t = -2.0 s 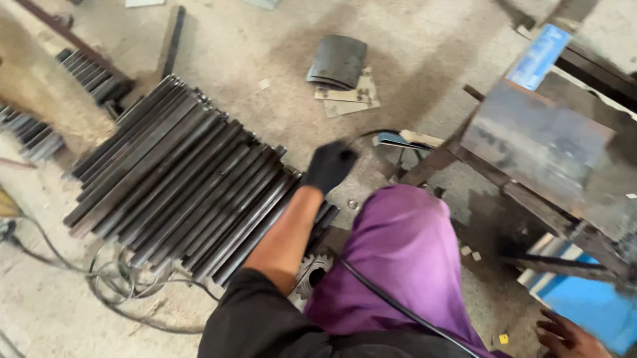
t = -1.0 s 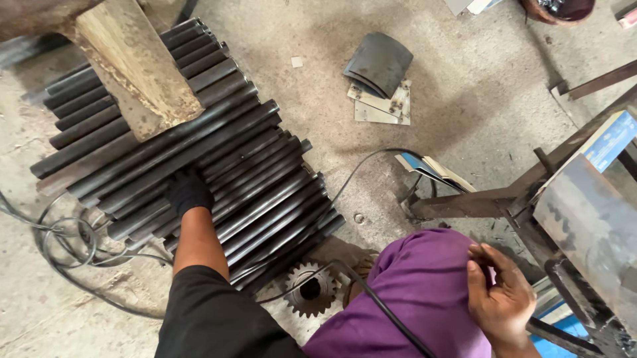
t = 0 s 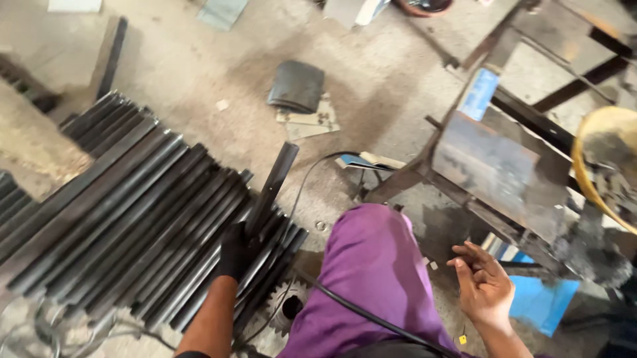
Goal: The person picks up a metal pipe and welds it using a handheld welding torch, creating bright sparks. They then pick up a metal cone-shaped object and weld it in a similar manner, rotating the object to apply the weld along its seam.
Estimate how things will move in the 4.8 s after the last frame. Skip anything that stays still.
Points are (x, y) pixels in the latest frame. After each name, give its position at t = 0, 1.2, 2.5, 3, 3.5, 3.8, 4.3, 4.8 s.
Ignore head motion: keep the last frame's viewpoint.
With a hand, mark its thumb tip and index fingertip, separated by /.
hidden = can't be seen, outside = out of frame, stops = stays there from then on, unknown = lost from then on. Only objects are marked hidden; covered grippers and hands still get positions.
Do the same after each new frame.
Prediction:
dark metal pipe: (255, 221) (384, 25) (473, 79) (457, 101) (457, 104) (459, 107) (453, 102) (456, 70)
welding electrode holder: hidden hidden (618, 290) (576, 245) (591, 255) (584, 246) (628, 264) outside
left hand: (256, 237)/(248, 226) (418, 87)/(404, 68) (507, 155)/(506, 124) (504, 162)/(498, 131) (500, 159)/(495, 132) (493, 151)/(491, 129) (492, 141)/(485, 122) (504, 129)/(492, 105)
right hand: (460, 262)/(467, 246) outside outside/(619, 285) (603, 274)/(572, 257) (611, 273)/(574, 255) (626, 279)/(586, 250) (634, 275)/(633, 254) (602, 298)/outside

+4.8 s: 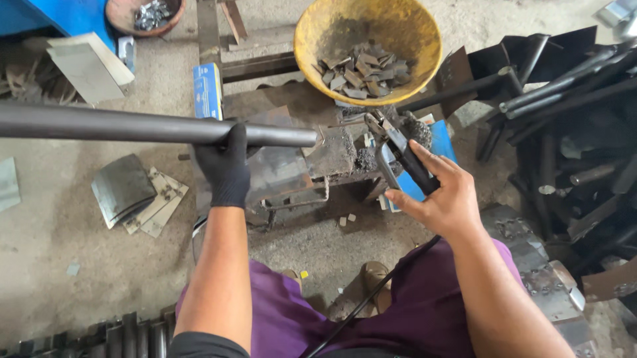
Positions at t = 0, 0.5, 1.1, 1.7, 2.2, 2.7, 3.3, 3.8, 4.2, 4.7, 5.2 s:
dark metal pipe: (149, 128) (161, 118) (167, 109) (170, 114) (169, 114) (168, 114) (169, 113) (170, 111) (172, 115) (175, 116) (176, 118)
welding electrode holder: (403, 154) (392, 155) (392, 153) (389, 154) (379, 159) (371, 161) (378, 156) (375, 157) (378, 156) (374, 157) (380, 155)
left hand: (241, 125)/(213, 116) (250, 121)/(229, 117) (255, 119)/(236, 113) (257, 121)/(234, 116) (257, 120)/(235, 116) (256, 121)/(230, 114) (255, 121)/(232, 115) (253, 117)/(225, 110) (255, 121)/(228, 112) (254, 121)/(224, 113) (254, 121)/(233, 115)
right hand: (388, 194)/(415, 140) (377, 191)/(407, 144) (377, 191)/(407, 146) (373, 192)/(404, 146) (365, 201)/(393, 151) (361, 204)/(385, 155) (367, 198)/(391, 151) (365, 198)/(389, 149) (368, 201)/(394, 150) (365, 203)/(387, 152) (369, 200)/(394, 147)

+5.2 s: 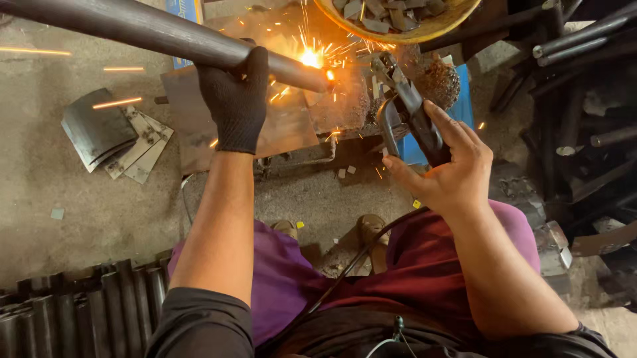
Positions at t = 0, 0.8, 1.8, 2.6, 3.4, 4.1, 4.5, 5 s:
dark metal pipe: (164, 34) (169, 31) (184, 30) (204, 20) (207, 20) (209, 19) (209, 26) (187, 19)
welding electrode holder: (411, 110) (403, 114) (431, 93) (377, 165) (368, 157) (380, 152) (389, 146) (477, 98)
left hand: (261, 50)/(236, 38) (262, 49)/(229, 40) (269, 46)/(235, 33) (267, 33)/(220, 16) (267, 32)/(224, 10) (264, 34)/(208, 8) (259, 36)/(212, 12) (248, 34)/(197, 7)
right hand: (390, 161)/(430, 103) (386, 162)/(418, 107) (418, 134)/(448, 98) (390, 185)/(392, 160) (381, 176)/(382, 151) (393, 169)/(395, 149) (404, 162)/(405, 140) (486, 116)/(468, 102)

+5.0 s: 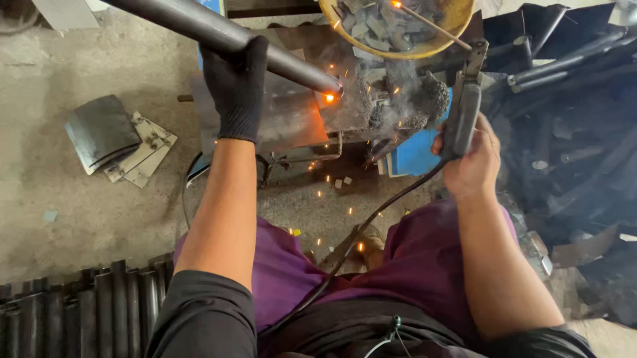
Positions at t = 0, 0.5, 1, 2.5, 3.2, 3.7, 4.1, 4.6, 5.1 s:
dark metal pipe: (209, 28) (154, 24) outside (150, 24) (152, 25) (153, 27) (155, 29) (163, 18) (180, 27)
welding electrode holder: (464, 107) (421, 105) (388, 116) (337, 110) (339, 109) (333, 114) (335, 116) (348, 121) (546, 165)
curved steel plate: (259, 104) (255, 98) (266, 6) (289, 38) (292, 42) (290, 43) (291, 47) (298, 43) (305, 39)
left hand: (262, 43)/(218, 18) (223, 10)/(192, 13) (329, 38)/(304, 5) (188, 10)/(176, 8) (188, 10)/(174, 10) (184, 8)/(172, 9) (181, 6)/(165, 7) (191, 3)/(182, 7) (220, 29)/(203, 22)
right hand: (471, 122)/(455, 111) (419, 118)/(422, 100) (372, 151)/(399, 113) (324, 148)/(352, 106) (327, 147)/(354, 102) (323, 152)/(347, 107) (325, 152)/(349, 110) (330, 139)/(360, 100) (579, 179)/(529, 166)

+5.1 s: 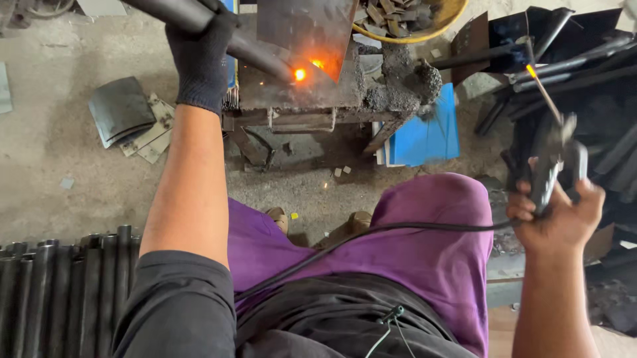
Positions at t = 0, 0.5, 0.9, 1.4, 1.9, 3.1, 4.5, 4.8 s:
dark metal pipe: (194, 18) outside (252, 35) (371, 145) (323, 179) (328, 177) (320, 175) (317, 174)
welding electrode holder: (552, 167) (547, 226) (544, 258) hidden hidden hidden hidden hidden
curved steel plate: (307, 30) (323, 11) (388, 95) (350, 174) (318, 168) (322, 171) (303, 164) (311, 165)
left hand: (231, 21)/(215, 14) outside (290, 22)/outside (363, 134)/(368, 143) (327, 190)/(330, 195) (346, 212)/(328, 206) (345, 209)/(333, 206) (331, 210)/(318, 204)
right hand: (587, 182)/(535, 168) (505, 245)/(487, 239) (540, 243)/(538, 257) (505, 144)/(498, 147) (382, 162)/(390, 139) (381, 158)/(391, 137) (394, 155)/(403, 139) (393, 154)/(401, 140)

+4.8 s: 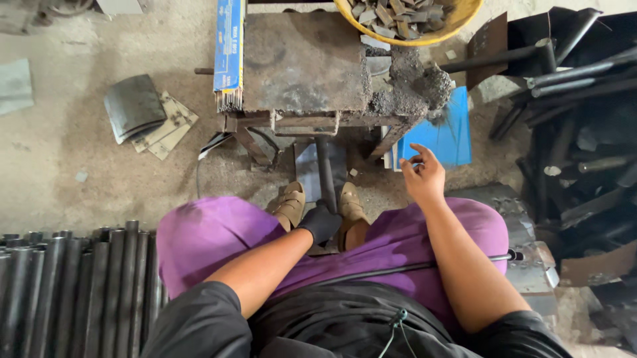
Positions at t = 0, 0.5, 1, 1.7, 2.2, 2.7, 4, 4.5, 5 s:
left hand: (341, 216)/(328, 209) (351, 209)/(317, 179) (345, 238)/(363, 218) (341, 219)/(356, 199) (331, 214)/(338, 203) (336, 215)/(340, 211) (347, 206)/(346, 165) (298, 191)/(288, 149) (332, 217)/(347, 198)
right hand: (403, 160)/(412, 145) (405, 162)/(415, 148) (410, 165)/(420, 150) (409, 166)/(418, 151) (406, 166)/(415, 150) (406, 167)/(415, 151) (421, 167)/(431, 149) (441, 153)/(446, 143) (440, 156)/(444, 145)

